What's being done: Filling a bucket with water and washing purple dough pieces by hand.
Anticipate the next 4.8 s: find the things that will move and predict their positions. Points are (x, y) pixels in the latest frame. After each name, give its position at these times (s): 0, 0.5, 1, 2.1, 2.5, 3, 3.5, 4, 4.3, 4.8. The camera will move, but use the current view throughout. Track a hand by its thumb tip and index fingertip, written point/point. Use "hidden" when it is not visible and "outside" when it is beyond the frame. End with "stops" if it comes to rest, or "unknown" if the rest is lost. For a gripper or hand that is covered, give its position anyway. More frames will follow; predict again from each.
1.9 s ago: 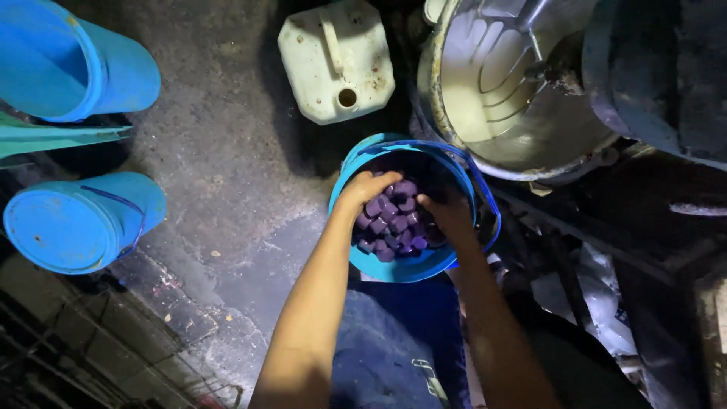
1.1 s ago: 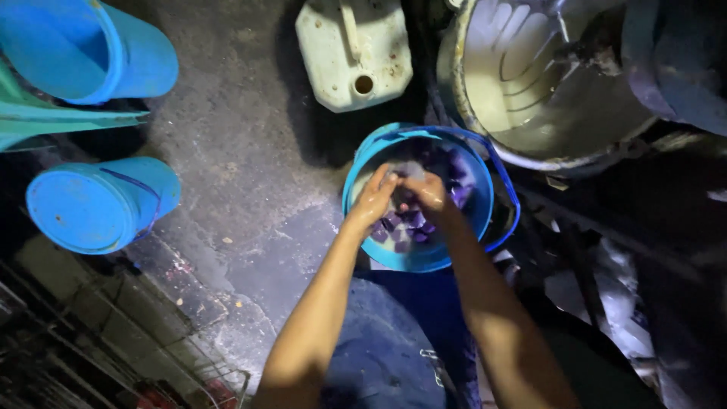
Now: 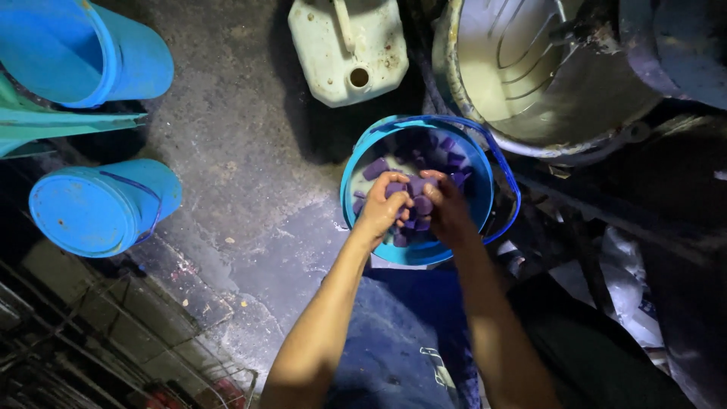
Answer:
left hand: (407, 192)/(405, 181) (430, 197)/(415, 173) (411, 187)/(409, 177) (378, 188)/(378, 168) (385, 169)/(381, 171) (393, 172)/(390, 164) (418, 198)/(417, 184) (425, 200)/(419, 194) (407, 204)/(403, 184) (409, 215)/(401, 213)
right hand: (424, 185)/(424, 173) (416, 196)/(422, 177) (416, 201)/(427, 185) (424, 195)/(435, 164) (403, 163)/(398, 132) (428, 174)/(437, 155) (419, 205)/(425, 193) (420, 202)/(428, 199) (428, 205)/(427, 182) (417, 216)/(423, 219)

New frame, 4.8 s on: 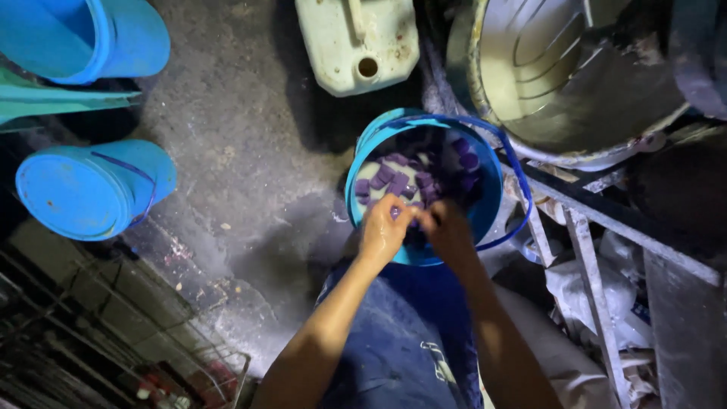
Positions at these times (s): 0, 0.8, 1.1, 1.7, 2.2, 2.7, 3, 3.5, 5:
purple dough pieces: (413, 199) (414, 200) (428, 189) (424, 188) (420, 192) (417, 207) (418, 200) (434, 199) (432, 196)
left hand: (415, 213)/(406, 211) (411, 168)/(399, 157) (420, 182)/(414, 170) (413, 196)/(411, 192) (417, 199)/(412, 193) (384, 158)/(387, 163) (416, 150)/(412, 149) (420, 179)/(422, 157) (423, 150)/(409, 158)
right hand: (421, 214)/(428, 217) (411, 188)/(423, 177) (433, 189)/(448, 178) (432, 191)/(441, 180) (426, 201)/(430, 195) (395, 155)/(398, 156) (423, 157)/(420, 175) (456, 185)/(465, 180) (444, 180)/(461, 165)

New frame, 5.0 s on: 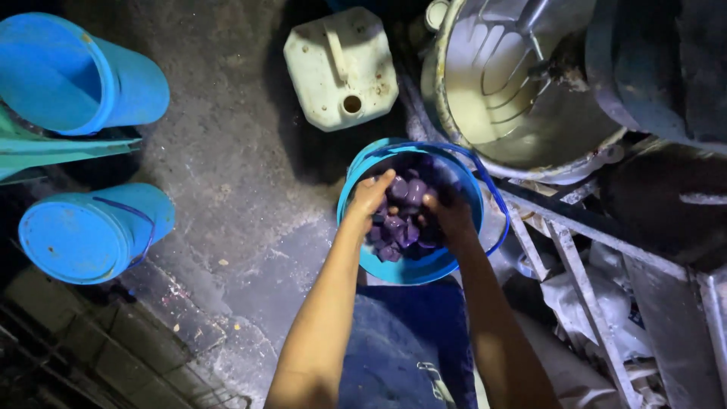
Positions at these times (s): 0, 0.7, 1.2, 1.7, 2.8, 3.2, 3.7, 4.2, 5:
left hand: (391, 172)/(381, 181) (374, 196)/(366, 180) (395, 192)/(384, 176) (413, 214)/(413, 205) (395, 221)/(388, 210) (379, 192)/(368, 185) (401, 183)/(385, 165) (407, 225)/(405, 219) (398, 194)/(387, 177)
right hand: (411, 197)/(427, 183) (383, 188)/(389, 179) (411, 207)/(422, 189) (407, 220)/(410, 211) (401, 227)/(409, 223) (385, 196)/(386, 183) (427, 210)/(438, 196) (407, 231)/(414, 229) (423, 201)/(425, 201)

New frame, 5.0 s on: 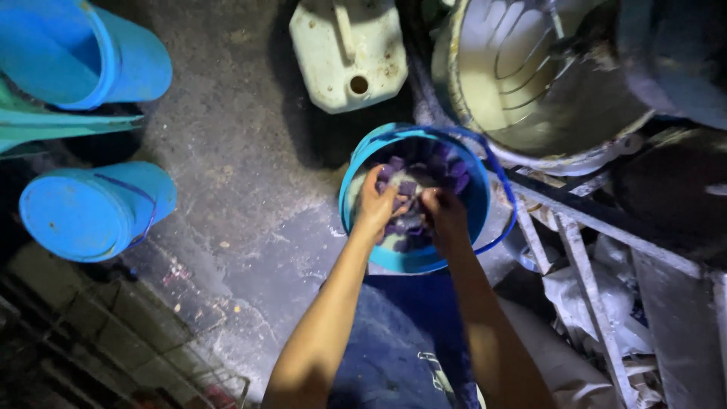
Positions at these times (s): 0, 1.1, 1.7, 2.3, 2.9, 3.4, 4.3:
purple dough pieces: (409, 201) (413, 215) (407, 206) (409, 194) (399, 202) (410, 203) (401, 217)
left hand: (398, 185)/(387, 167) (390, 160)/(389, 173) (404, 150)/(393, 162) (392, 207)/(361, 192) (380, 168)/(376, 188) (404, 188)/(393, 185) (381, 176)/(379, 187)
right hand: (424, 193)/(425, 193) (436, 167)/(432, 174) (421, 192)/(428, 180) (411, 208)/(435, 179) (441, 174)/(435, 171) (425, 203)/(440, 193) (401, 199)/(400, 176)

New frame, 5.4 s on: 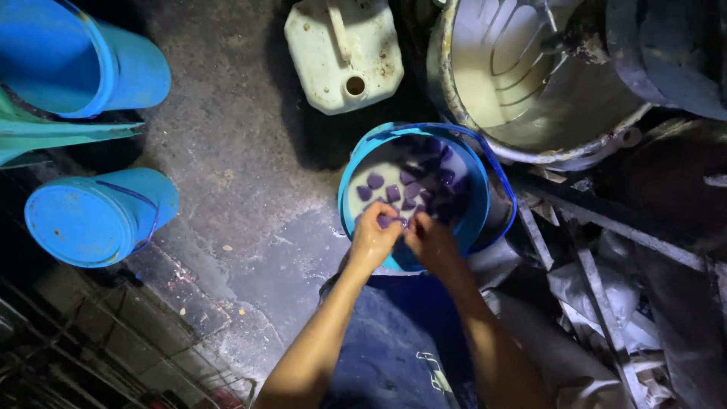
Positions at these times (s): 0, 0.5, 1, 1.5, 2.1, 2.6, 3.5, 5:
purple dough pieces: (403, 210) (399, 203) (395, 207) (401, 196) (399, 193) (405, 195) (387, 200) (397, 211)
left hand: (399, 222)/(396, 214) (371, 197)/(360, 195) (379, 168)/(382, 174) (380, 191)/(369, 168) (391, 185)/(387, 169) (412, 190)/(405, 180) (366, 194)/(361, 172) (369, 169)/(360, 179)
right hand: (404, 233)/(413, 229) (399, 194)/(393, 185) (411, 206)/(418, 188) (424, 200)/(439, 180) (391, 198)/(401, 177) (405, 197)/(413, 189) (359, 219)/(362, 199) (404, 175)/(404, 178)

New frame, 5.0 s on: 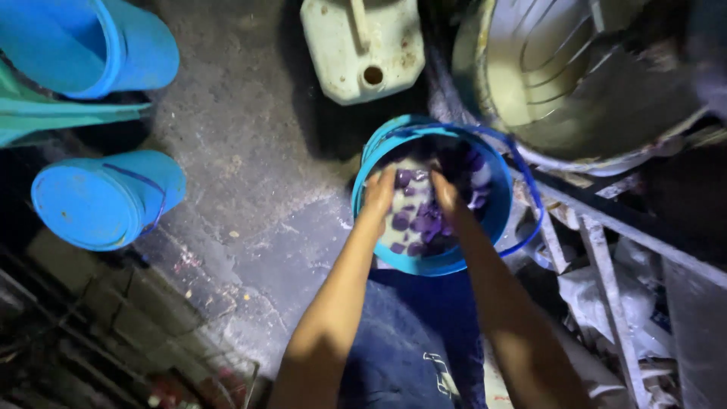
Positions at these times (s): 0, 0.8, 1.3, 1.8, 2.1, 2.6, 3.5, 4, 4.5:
purple dough pieces: (419, 210) (428, 208) (425, 196) (427, 201) (436, 207) (446, 194) (422, 198) (439, 202) (430, 193)
left hand: (395, 167)/(382, 175) (411, 158)/(423, 178) (407, 192)/(400, 176) (401, 163)/(402, 170) (415, 176)/(411, 163) (445, 177)/(445, 170) (420, 185)/(415, 179) (443, 207)/(443, 197) (425, 207)/(430, 201)
right hand: (427, 172)/(426, 174) (451, 200)/(462, 180) (431, 191)/(445, 168) (437, 179)/(439, 171) (456, 192)/(464, 171) (440, 199)/(446, 175) (398, 229)/(409, 214) (436, 208)/(440, 198) (439, 195)/(439, 174)

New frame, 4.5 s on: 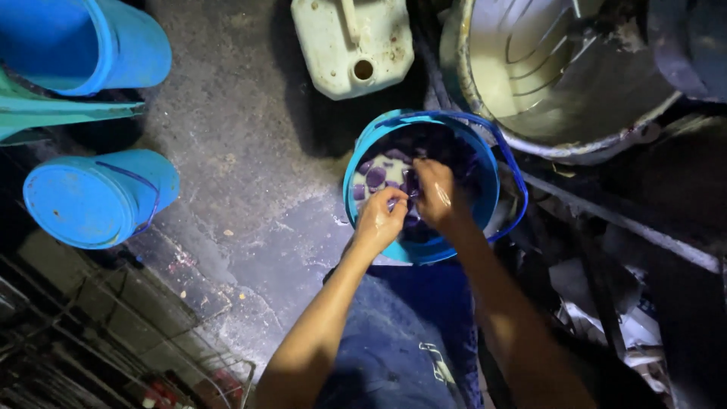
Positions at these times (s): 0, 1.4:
left hand: (401, 203)/(406, 198) (382, 171)/(373, 161)
right hand: (415, 191)/(414, 171) (385, 156)/(397, 168)

